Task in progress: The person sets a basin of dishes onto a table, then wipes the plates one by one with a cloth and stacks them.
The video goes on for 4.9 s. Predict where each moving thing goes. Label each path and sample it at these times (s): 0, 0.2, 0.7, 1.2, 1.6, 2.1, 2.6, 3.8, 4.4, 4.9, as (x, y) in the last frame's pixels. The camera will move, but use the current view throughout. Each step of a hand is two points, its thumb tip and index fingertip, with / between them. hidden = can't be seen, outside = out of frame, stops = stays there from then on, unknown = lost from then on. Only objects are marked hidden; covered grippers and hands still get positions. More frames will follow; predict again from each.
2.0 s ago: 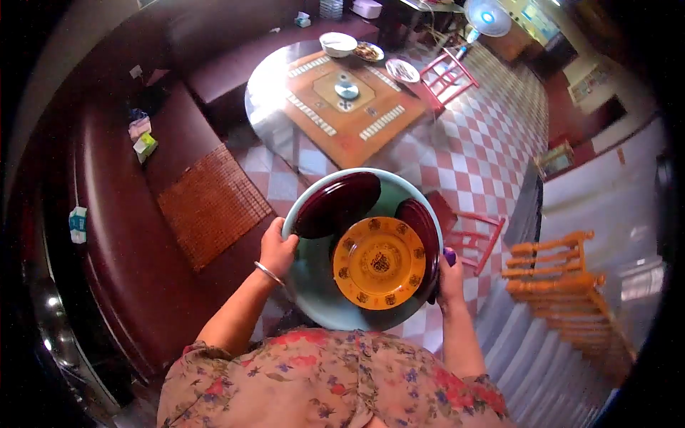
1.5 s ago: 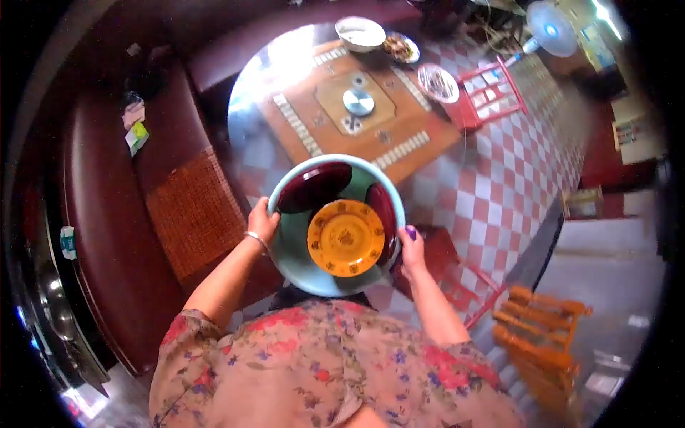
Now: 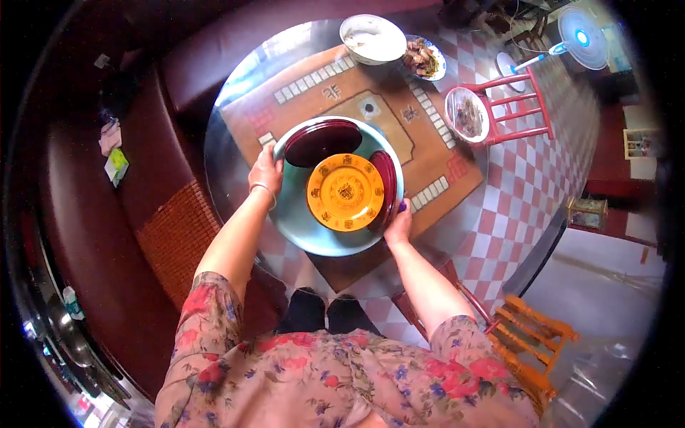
purple cloth: (402, 207) (400, 206) (399, 208) (399, 207) (379, 257) (371, 198) (398, 263) (278, 139) (325, 213) (314, 244)
yellow patterned plate: (345, 193) (345, 192) (341, 192) (343, 194) (345, 194) (342, 186) (344, 190) (258, 202) (283, 232) (288, 289)
left hand: (280, 158)/(273, 145) (280, 159)/(273, 145) (280, 158)/(272, 146) (280, 160)/(271, 146) (277, 171)/(269, 150) (325, 206)/(310, 169) (318, 200)/(305, 177) (232, 202)/(267, 161) (253, 214)/(273, 199) (261, 288)/(279, 256)
right hand: (401, 198)/(396, 201) (406, 199)/(397, 197) (398, 200)/(394, 201) (401, 198)/(391, 203) (399, 240)/(391, 242) (347, 224)/(354, 204) (412, 260)/(406, 250) (279, 179)/(283, 144) (312, 236)/(316, 218) (328, 259)/(334, 244)

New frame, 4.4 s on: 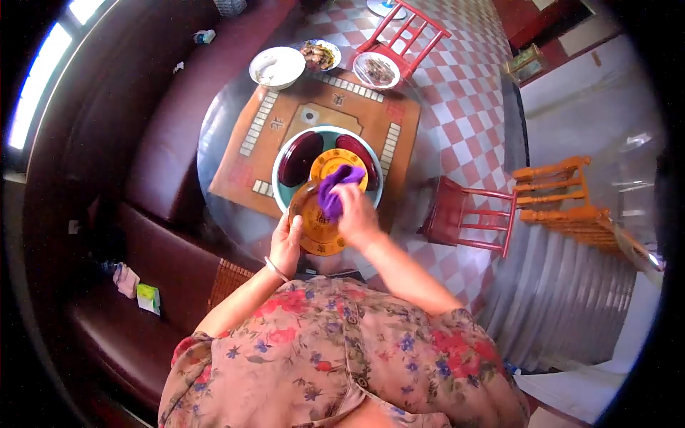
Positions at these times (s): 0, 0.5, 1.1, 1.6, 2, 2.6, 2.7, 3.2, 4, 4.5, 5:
purple cloth: (338, 187) (345, 208) (404, 195) (415, 222) (401, 197) (355, 218) (378, 180) (378, 199) (279, 214) (294, 232) (305, 234)
yellow patterned plate: (322, 218) (353, 252) (372, 255) (390, 249) (378, 218) (383, 232) (378, 235) (354, 231) (245, 168) (250, 148) (248, 148)
left hand: (299, 217)/(303, 203) (335, 260)/(331, 231) (364, 253)/(372, 244) (373, 241)/(398, 241) (372, 251)/(375, 230) (366, 259)/(365, 232) (365, 258)/(361, 229) (338, 247)/(333, 223) (240, 187)/(244, 178) (248, 160)/(245, 157) (260, 162)/(252, 145)
right hand: (341, 206)/(335, 193) (359, 210)/(356, 199) (407, 188)/(405, 180) (413, 214)/(411, 201) (395, 220)/(400, 202) (359, 224)/(356, 209) (373, 187)/(374, 174) (378, 196)/(373, 189) (279, 194)/(280, 183) (295, 215)/(296, 210) (309, 238)/(306, 228)

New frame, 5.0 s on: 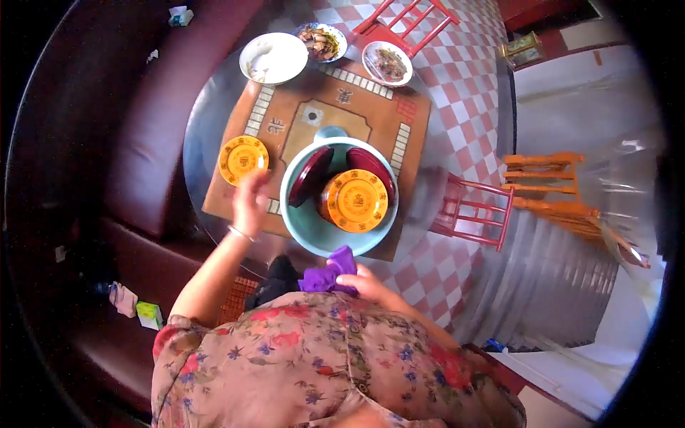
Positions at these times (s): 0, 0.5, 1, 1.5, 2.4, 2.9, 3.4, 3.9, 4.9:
purple cloth: (330, 274) (392, 270) (384, 249) (343, 269) (432, 224) (411, 236) (403, 235) (378, 268) (382, 264)
yellow patterned plate: (356, 200) (355, 202) (376, 234) (347, 225) (384, 234) (378, 239) (363, 243) (351, 248) (242, 164)
left hand: (268, 192)/(257, 171) (337, 216)/(321, 209) (366, 254)/(354, 221) (333, 251)/(319, 219) (357, 260)/(377, 239) (374, 278)/(372, 249) (345, 258)/(357, 235) (322, 263)/(336, 240) (251, 192)/(253, 169)
right hand: (337, 281)/(328, 265) (403, 266)/(393, 254) (394, 256)/(395, 240) (361, 261)/(356, 249) (417, 228)/(403, 212) (407, 246)/(417, 232) (398, 243)/(404, 227) (389, 269)/(388, 260) (384, 267)/(391, 250)

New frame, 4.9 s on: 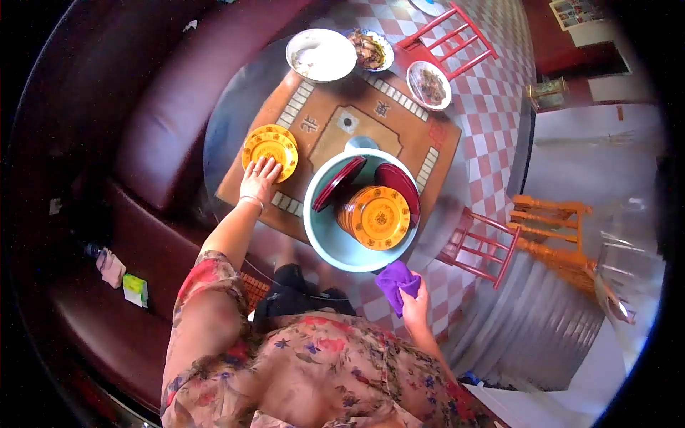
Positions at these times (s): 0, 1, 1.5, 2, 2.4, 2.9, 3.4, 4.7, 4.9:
purple cloth: (396, 285) (407, 225) (424, 207) (408, 233) (413, 244) (438, 245) (424, 264) (465, 255) (428, 276)
yellow patterned plate: (379, 217) (387, 220) (409, 252) (377, 246) (370, 241) (414, 228) (422, 250) (409, 256) (414, 245)
left hand: (272, 187)/(279, 164) (376, 235)/(363, 219) (398, 271)/(395, 234) (355, 241)/(361, 226) (342, 236)/(353, 225) (385, 269)/(414, 235) (400, 279)/(406, 259) (395, 273)/(397, 254) (390, 281)/(398, 265)
right hand: (398, 288)/(407, 273) (400, 236)/(409, 219) (419, 221)/(427, 209) (399, 252)/(400, 238) (404, 256)/(405, 242) (431, 237)/(426, 222) (408, 284)/(415, 273) (463, 249)/(468, 240) (417, 285)/(425, 274)

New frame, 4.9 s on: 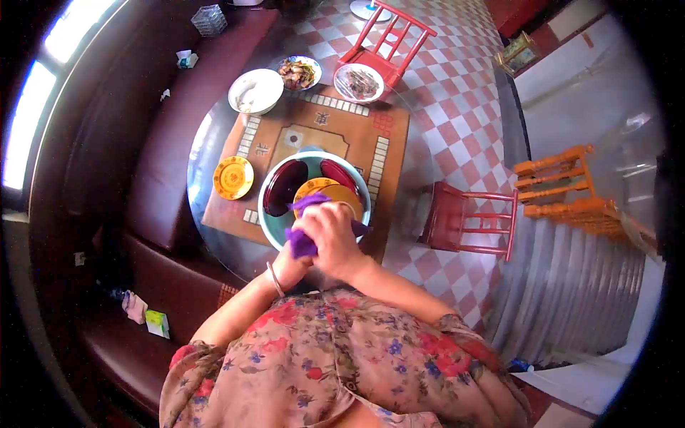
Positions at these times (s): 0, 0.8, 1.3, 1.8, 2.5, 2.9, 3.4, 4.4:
purple cloth: (310, 225) (358, 209) (363, 225) (371, 206) (356, 260) (340, 239) (307, 210) (346, 220)
yellow patterned plate: (330, 214) (312, 207) (322, 215) (306, 235) (227, 187) (230, 183) (232, 174) (233, 177)
yellow patterned plate: (316, 190) (316, 190) (316, 190) (316, 190) (316, 190) (316, 190) (316, 190) (319, 214)
left hand: (316, 251)/(320, 235) (308, 241)/(312, 221) (293, 244)/(306, 217) (294, 255)/(288, 219) (222, 197)/(216, 184) (221, 196)/(216, 189) (218, 183)/(209, 177) (282, 241)/(282, 226)
right hand: (306, 236)/(302, 221) (369, 193)/(352, 191) (354, 217)/(345, 205) (355, 212)/(359, 197) (352, 259)/(357, 248) (340, 239)/(350, 228) (309, 236)/(305, 213) (339, 225)/(357, 218)

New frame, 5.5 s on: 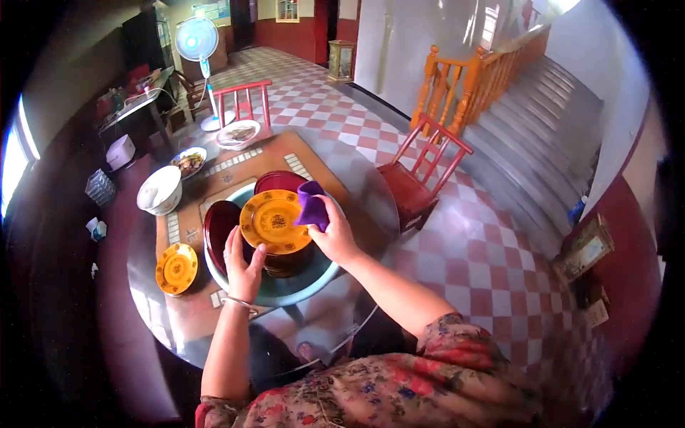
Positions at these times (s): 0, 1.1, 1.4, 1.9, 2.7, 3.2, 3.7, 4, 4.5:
purple cloth: (311, 205) (244, 233) (255, 199) (313, 213) (264, 283) (231, 331) (258, 276) (239, 311) (243, 308)
yellow patterned plate: (277, 221) (263, 229) (266, 234) (259, 229) (267, 261) (265, 269) (235, 289) (251, 274) (229, 291)
left hand: (261, 246)/(240, 226) (257, 265)/(244, 239) (261, 268)/(241, 235) (253, 273)/(237, 245) (280, 310)/(273, 284) (272, 323)/(268, 300) (210, 320)/(231, 295) (241, 324)/(253, 304) (206, 323)/(219, 301)
right hand: (310, 224)/(316, 197) (261, 239)/(240, 225) (270, 210)/(252, 195) (307, 205)/(297, 199) (263, 328)/(254, 290) (241, 348)/(225, 334) (264, 293)/(251, 261) (250, 327)/(229, 309) (260, 317)/(247, 312)

